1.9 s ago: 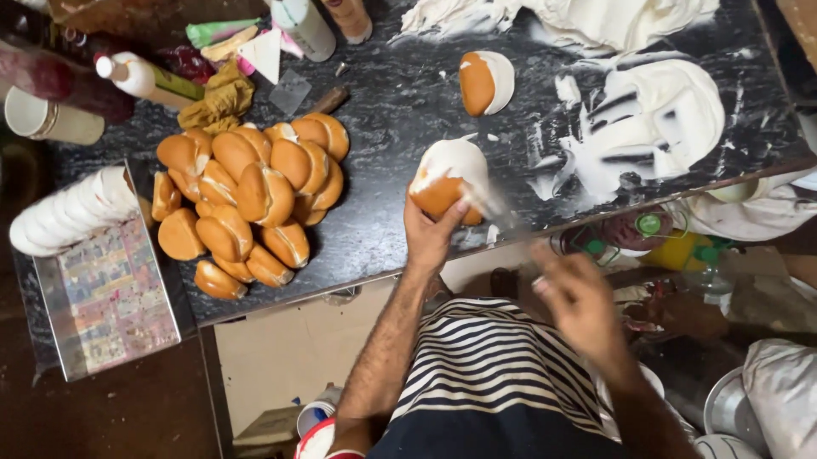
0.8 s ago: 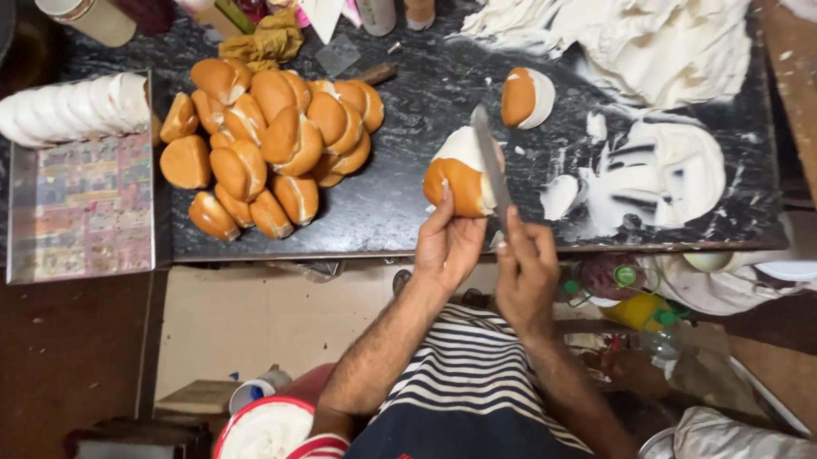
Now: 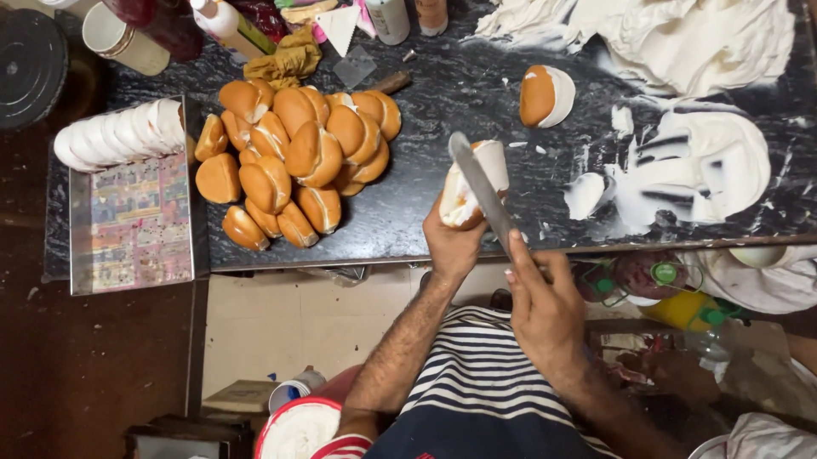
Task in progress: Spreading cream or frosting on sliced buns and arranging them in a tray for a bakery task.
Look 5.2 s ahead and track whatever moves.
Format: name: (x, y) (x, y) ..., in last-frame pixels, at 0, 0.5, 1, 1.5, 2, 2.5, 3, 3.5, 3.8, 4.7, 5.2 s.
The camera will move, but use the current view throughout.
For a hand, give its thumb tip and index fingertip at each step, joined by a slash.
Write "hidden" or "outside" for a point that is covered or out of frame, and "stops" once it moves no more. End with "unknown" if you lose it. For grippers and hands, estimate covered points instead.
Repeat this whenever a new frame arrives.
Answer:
blue-handled palette knife: (493, 208) (590, 224) (535, 237) (551, 229) (661, 256) (677, 206) (560, 215) (510, 182) (563, 207) (538, 219) (583, 193)
sliced golden bun: (474, 185) (492, 240) (486, 216) (458, 122) (516, 84) stops
sliced golden bun: (313, 156) (313, 156) (313, 156) (313, 156) (313, 156) (320, 132) (422, 177) (467, 167) (502, 152) (550, 160) (562, 166)
left hand: (496, 210)/(473, 179) (475, 255)/(479, 216) (445, 208)/(482, 208) (446, 126)/(457, 119) (489, 74)/(477, 60) (339, 155)/(286, 132) (398, 203)/(409, 184) (456, 173)/(475, 159) (511, 195)/(503, 157) (535, 197)/(518, 165) (525, 201)/(527, 172)
right hand: (509, 274)/(515, 236) (615, 274)/(600, 244) (557, 255)/(546, 239) (568, 270)/(566, 247) (641, 299)/(651, 280) (663, 254)/(678, 233) (573, 242)/(572, 223) (528, 239)/(533, 207) (558, 270)/(570, 235) (564, 277)/(571, 239) (580, 248)/(588, 219)

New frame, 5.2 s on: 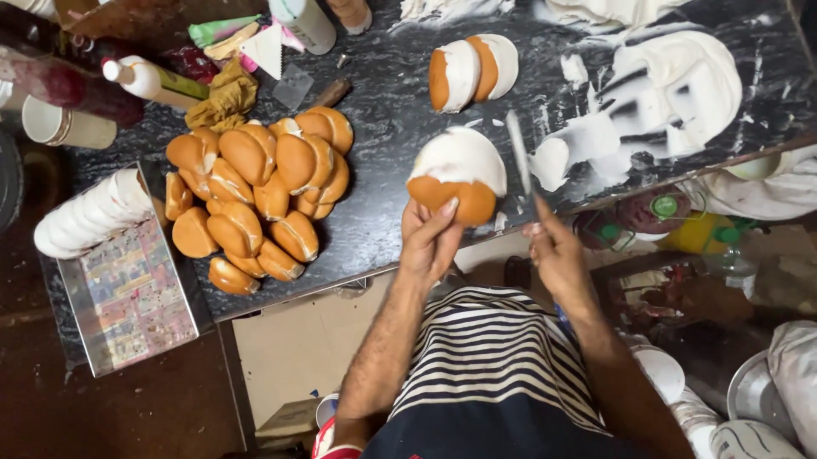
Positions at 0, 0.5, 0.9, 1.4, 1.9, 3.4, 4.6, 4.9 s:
blue-handled palette knife: (526, 176) (456, 203) (475, 162) (494, 251) (436, 238) (435, 197) (432, 214) (446, 220)
sliced golden bun: (457, 176) (438, 167) (427, 167) (399, 161) (402, 173) (360, 179) (431, 267) (397, 240)
left hand: (455, 205)/(454, 173) (459, 206)/(423, 165) (401, 193)/(417, 166) (410, 193)/(397, 161) (416, 199)/(394, 167) (359, 198)/(370, 172) (407, 272)/(427, 248) (368, 235)/(399, 232)
right hand: (535, 232)/(537, 201) (478, 253)/(469, 217) (484, 226)/(482, 190) (508, 277)/(501, 245) (461, 285)/(449, 250) (465, 242)/(452, 211) (489, 228)/(466, 208) (479, 236)/(455, 221)

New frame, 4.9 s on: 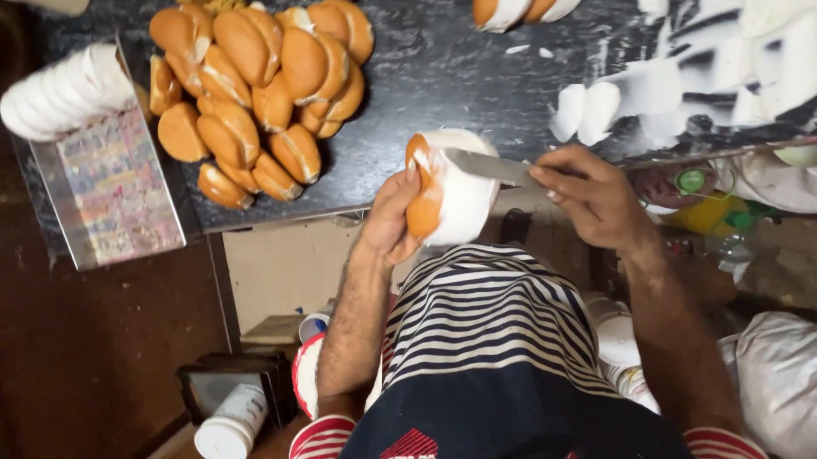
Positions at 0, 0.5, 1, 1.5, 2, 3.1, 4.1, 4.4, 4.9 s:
blue-handled palette knife: (511, 171) (523, 182) (665, 190) (645, 110) (550, 159) (618, 191) (632, 195) (577, 204) (645, 179)
sliced golden bun: (451, 187) (447, 45) outside stops
sliced golden bun: (314, 64) (314, 64) (314, 64) (321, 63) (428, 132) (534, 115) (576, 130) (579, 112) (584, 104)
left hand: (414, 175)/(448, 176) (424, 44)/(440, 36) outside (357, 80)/(283, 50) (398, 145)/(423, 121) (545, 154)/(522, 87) (586, 158)/(557, 99) (586, 146)/(561, 103) (538, 116)/(565, 87)
right hand: (544, 195)/(524, 175) (552, 211)/(540, 191) (629, 243)/(646, 216) (639, 178)/(649, 147) (558, 184)/(564, 156) (601, 249)/(615, 207) (621, 256)/(634, 204) (612, 262)/(613, 226) (628, 252)/(656, 217)

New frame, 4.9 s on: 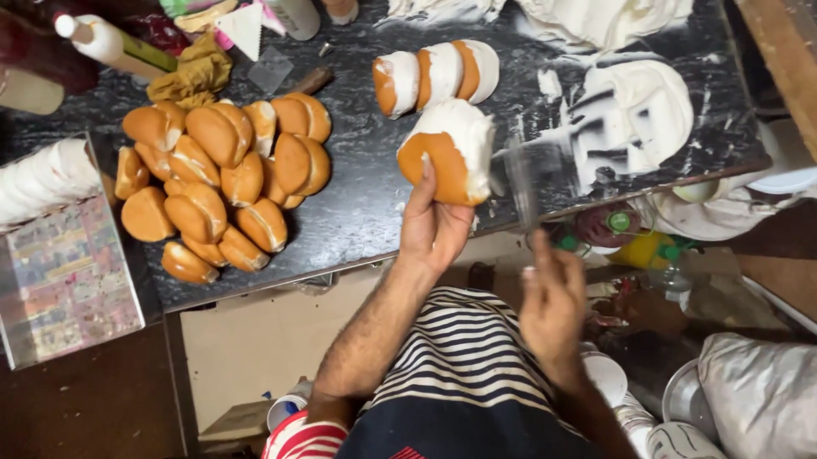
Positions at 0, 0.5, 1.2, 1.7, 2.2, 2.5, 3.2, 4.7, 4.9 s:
blue-handled palette knife: (526, 204) (521, 241) (558, 195) (496, 232) (474, 194) (483, 236) (498, 265) (571, 205) (583, 202)
sliced golden bun: (447, 152) (445, 160) (472, 219) (420, 190) (402, 159) (381, 158) (416, 187) (355, 92) (355, 92)
left hand: (424, 166)/(445, 142) (465, 187)/(439, 148) (459, 238)/(458, 189) (389, 194)/(421, 181) (393, 179)/(409, 153) (414, 184)/(391, 147) (431, 214)/(412, 168) (357, 86)/(355, 91) (306, 115)/(270, 113)
right hand: (532, 267)/(539, 232) (531, 276)/(518, 253) (579, 253)/(565, 217) (516, 251)/(509, 232) (492, 243)/(488, 212) (501, 272)/(484, 249) (550, 299)/(520, 269) (566, 266)/(568, 241) (577, 251)/(587, 239)

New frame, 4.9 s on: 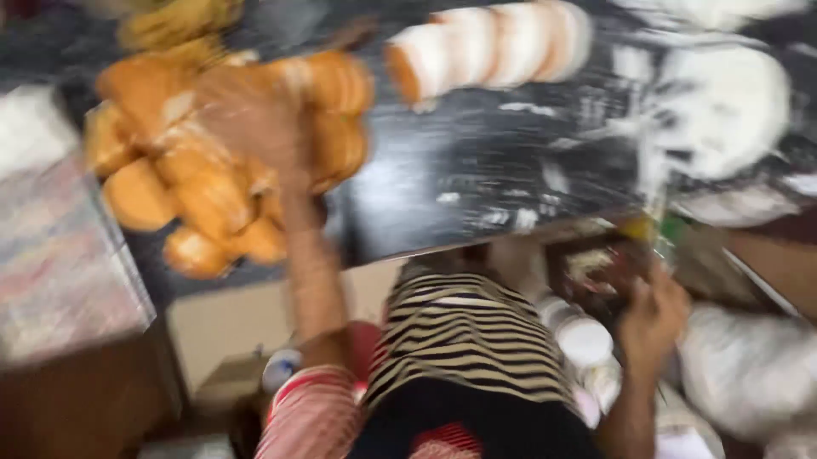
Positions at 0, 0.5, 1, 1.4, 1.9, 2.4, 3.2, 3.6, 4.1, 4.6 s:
blue-handled palette knife: (659, 229) (673, 164) (619, 235) (599, 257) (635, 260) (644, 257) (649, 247) (588, 229) (576, 212) (584, 270)
sliced golden bun: (248, 141) (247, 156) (512, 240) (541, 218) (597, 233) (613, 232) (609, 255) (572, 275) (551, 241) (543, 233)
left hand: (342, 92)/(293, 84) (275, 150)/(195, 145) (471, 244)/(474, 204) (521, 232)/(504, 182) (580, 257)/(559, 195) (571, 249)/(562, 190) (566, 249)/(554, 204) (514, 243)/(547, 228) (503, 242)/(524, 213) (546, 250)/(505, 193)
right hand: (644, 282)/(658, 270) (665, 196)/(674, 176) (630, 251)/(623, 218) (604, 311)/(620, 282) (631, 315)/(636, 276) (646, 321)/(663, 289) (626, 259)/(631, 237) (613, 270)/(607, 242) (586, 281)/(602, 249) (588, 313)/(575, 274)

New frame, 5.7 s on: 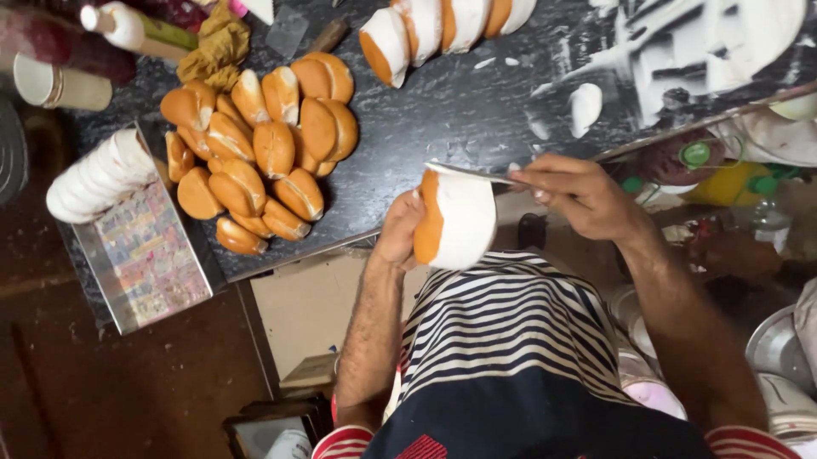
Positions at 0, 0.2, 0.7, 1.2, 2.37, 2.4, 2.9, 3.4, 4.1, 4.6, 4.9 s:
blue-handled palette knife: (492, 177) (493, 197) (538, 171) (668, 153) (611, 117) (595, 125) (516, 102) (522, 141) (553, 131) (571, 92) (579, 159)
sliced golden bun: (456, 218) (440, 183) (441, 139) (429, 121) stops
sliced golden bun: (273, 149) (273, 149) (273, 149) hidden (368, 175) (379, 171) (465, 151) (475, 127) (516, 112) (541, 155) (515, 101)
left hand: (426, 202)/(459, 193) (399, 173)/(436, 164) (421, 143)/(415, 137) (298, 146)/(253, 124) (322, 182)/(348, 145) (337, 176)/(359, 143) (444, 159)/(450, 127) (500, 155)/(469, 102) (545, 140)/(515, 89) (513, 145)/(540, 131) (484, 113)/(510, 94)
right hand: (535, 198)/(511, 179) (522, 209)/(501, 195) (555, 212)/(548, 203) (652, 212)/(671, 184) (621, 153)/(638, 119) (608, 159)/(623, 123) (540, 175)/(540, 135) (538, 215)/(538, 171) (568, 217)/(577, 168) (624, 147)/(618, 110) (591, 186)/(590, 165)

